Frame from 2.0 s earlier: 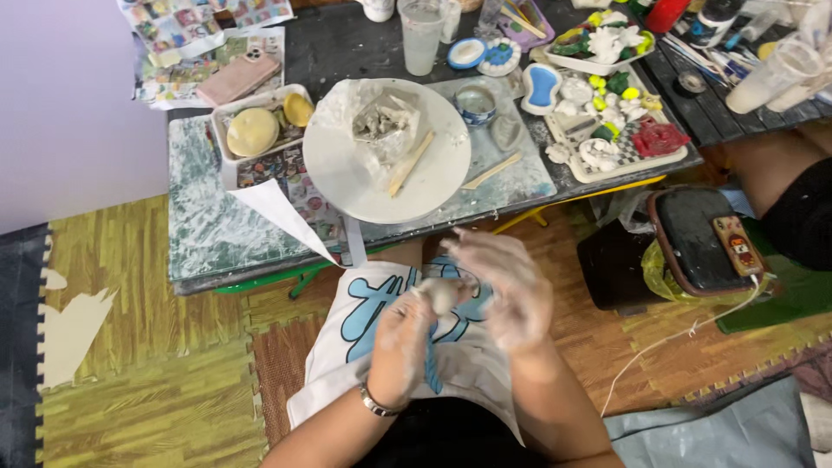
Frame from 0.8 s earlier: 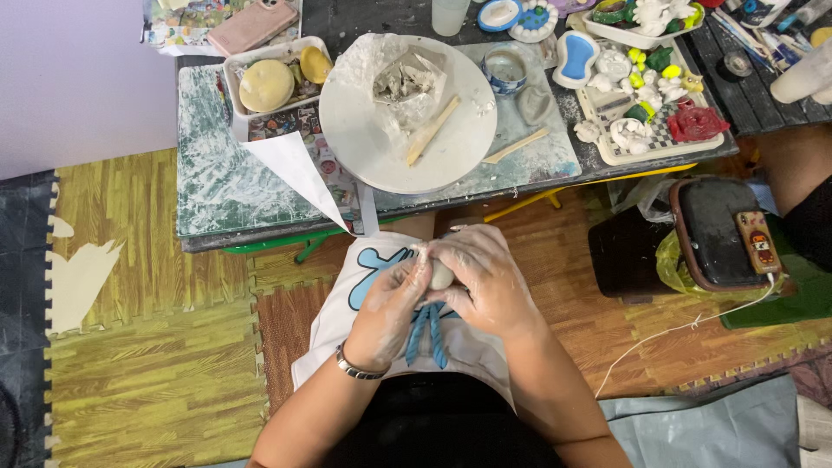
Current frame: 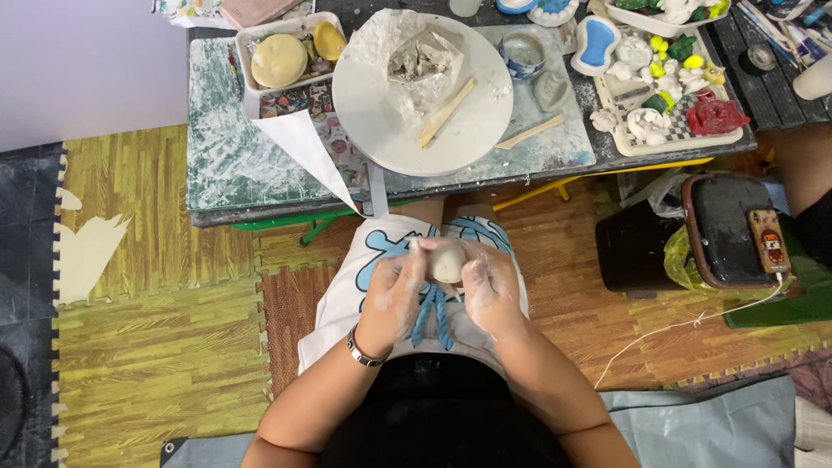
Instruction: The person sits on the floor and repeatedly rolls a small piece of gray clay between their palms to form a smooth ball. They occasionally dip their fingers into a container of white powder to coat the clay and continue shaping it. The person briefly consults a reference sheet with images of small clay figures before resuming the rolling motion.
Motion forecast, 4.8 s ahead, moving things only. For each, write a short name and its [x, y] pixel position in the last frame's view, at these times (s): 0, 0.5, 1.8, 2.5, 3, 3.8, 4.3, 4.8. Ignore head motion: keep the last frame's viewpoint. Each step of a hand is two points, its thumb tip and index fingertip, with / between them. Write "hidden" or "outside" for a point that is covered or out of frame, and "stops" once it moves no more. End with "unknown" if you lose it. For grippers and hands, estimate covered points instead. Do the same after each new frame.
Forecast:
gray clay ball: [447, 264] [449, 270] [449, 271] [456, 280] [445, 281] hidden hidden hidden
left hand: [433, 259]/[449, 263] [446, 272]/[438, 253] [438, 279]/[440, 271] [456, 293]/[450, 271] [421, 270]/[429, 255] [392, 216]/[406, 168] [440, 310]/[438, 206] [383, 236]/[416, 200]
right hand: [472, 261]/[433, 250] [471, 281]/[459, 215] [446, 301]/[448, 227] [480, 270]/[440, 261] [463, 289]/[439, 250] [418, 328]/[401, 281] [440, 279]/[429, 224] [397, 284]/[387, 229]

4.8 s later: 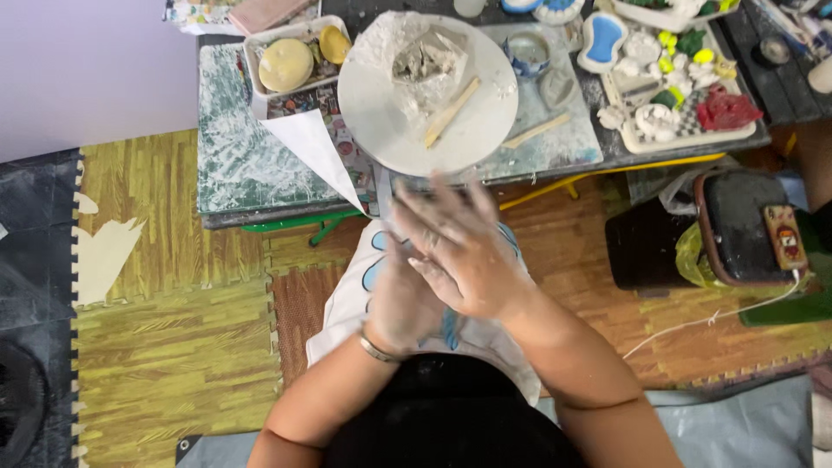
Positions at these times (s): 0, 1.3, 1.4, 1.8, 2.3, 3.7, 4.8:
gray clay ball: hidden hidden hidden hidden hidden [553, 228] [452, 145]
left hand: [387, 235]/[420, 199] [554, 342]/[549, 217] [562, 388]/[579, 251] [507, 327]/[488, 132] unknown
right hand: [401, 282]/[391, 227] [604, 267]/[546, 171] [638, 265]/[597, 180] [532, 351]/[555, 228] [643, 283]/[682, 149] [558, 204]/[556, 148] [424, 202]/[439, 127]

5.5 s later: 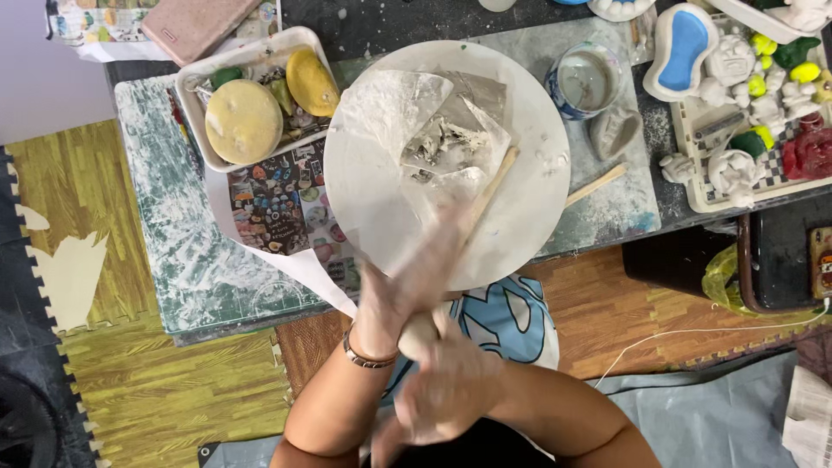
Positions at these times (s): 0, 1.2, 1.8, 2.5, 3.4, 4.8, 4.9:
gray clay ball: [419, 338] hidden hidden hidden [449, 329] hidden hidden
left hand: [347, 268]/[446, 200] [441, 304]/[499, 327] [476, 341]/[510, 334] [452, 355]/[501, 350] [347, 268]/[413, 202] [371, 226]/[407, 224] [370, 226]/[406, 223]
right hand: [406, 427]/[411, 371] [402, 393]/[411, 346] outside/[448, 436] outside/[403, 440] [428, 335]/[429, 301] outside outside

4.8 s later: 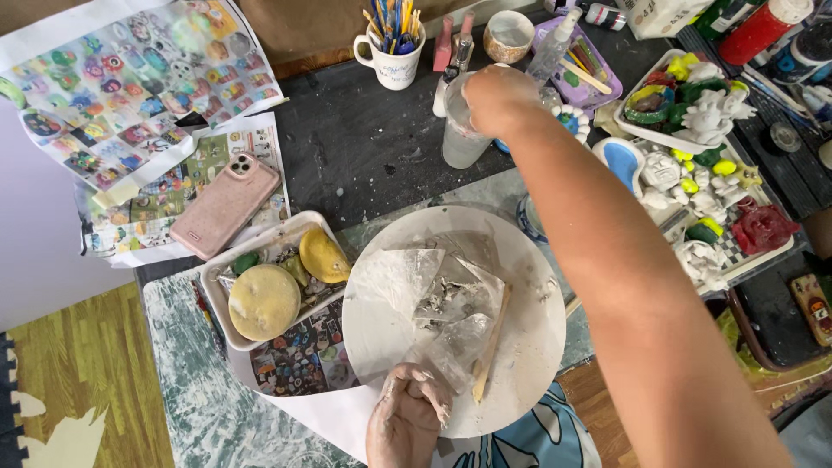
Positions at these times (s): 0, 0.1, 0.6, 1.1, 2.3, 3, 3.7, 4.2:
gray clay ball: hidden hidden [473, 103] [454, 145] outside outside outside hidden
left hand: [387, 383]/[420, 373] [386, 383]/[419, 373] [394, 392]/[426, 373] [342, 431]/[352, 360] outside outside outside outside
right hand: [483, 119]/[480, 107] [483, 115]/[479, 101] [477, 96]/[483, 75] [442, 169]/[443, 152] outside outside outside outside

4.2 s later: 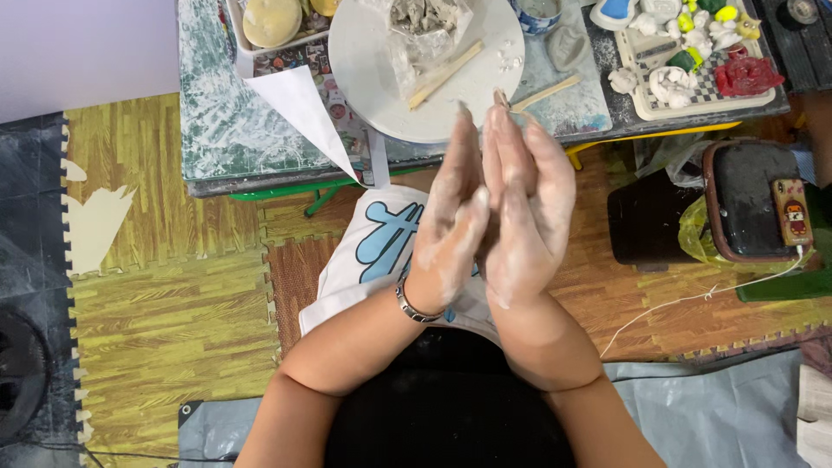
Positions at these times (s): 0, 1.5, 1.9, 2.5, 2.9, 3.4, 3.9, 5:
gray clay ball: hidden hidden hidden [502, 261] [442, 254] [456, 263] [505, 215] [526, 242]
reference sheet with clay keychain pictures: [316, 110] [316, 110] [316, 110] [316, 110] [316, 110] [316, 110] [316, 110] [312, 131]
left hand: [472, 193]/[459, 119] [363, 300]/[417, 275] [390, 175]/[460, 164] [509, 304]/[514, 220] [434, 241]/[440, 241] [439, 254]/[427, 235] [440, 224]/[416, 193] [344, 199]/[320, 217]
right hand: [508, 192]/[526, 134] [379, 374]/[376, 309] [456, 266]/[524, 181] [595, 204]/[539, 121] [471, 250]/[482, 175] [435, 263]/[429, 232] [522, 193]/[512, 186] [535, 205]/[539, 243]

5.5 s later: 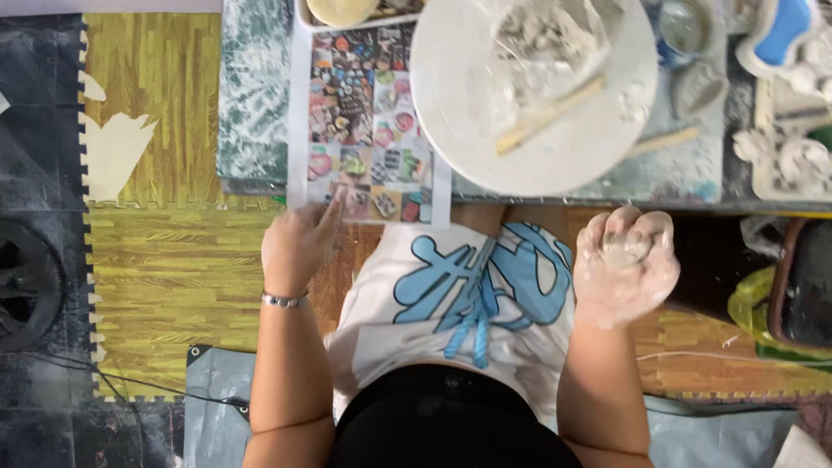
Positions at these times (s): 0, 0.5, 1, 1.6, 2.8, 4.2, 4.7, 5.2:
gray clay ball: [625, 251] [588, 181] [593, 131] [589, 131] [584, 133] [624, 157] [593, 141] [588, 147]
reference sheet with clay keychain pictures: [369, 120] [368, 111] [377, 101] stops
left hand: [339, 202]/[328, 226] [318, 203]/[328, 220] [326, 197]/[332, 226] [289, 131]/[336, 184] [266, 108]/[295, 121] [201, 118]/[246, 123] [211, 114]/[250, 113] [202, 114]/[246, 119]
right hand: [666, 238]/[643, 237] [590, 163]/[602, 156] [594, 116]/[594, 120] [591, 112]/[590, 122] [609, 120]/[599, 130] [661, 124]/[632, 134] [647, 112]/[593, 95] [617, 115]/[587, 110]

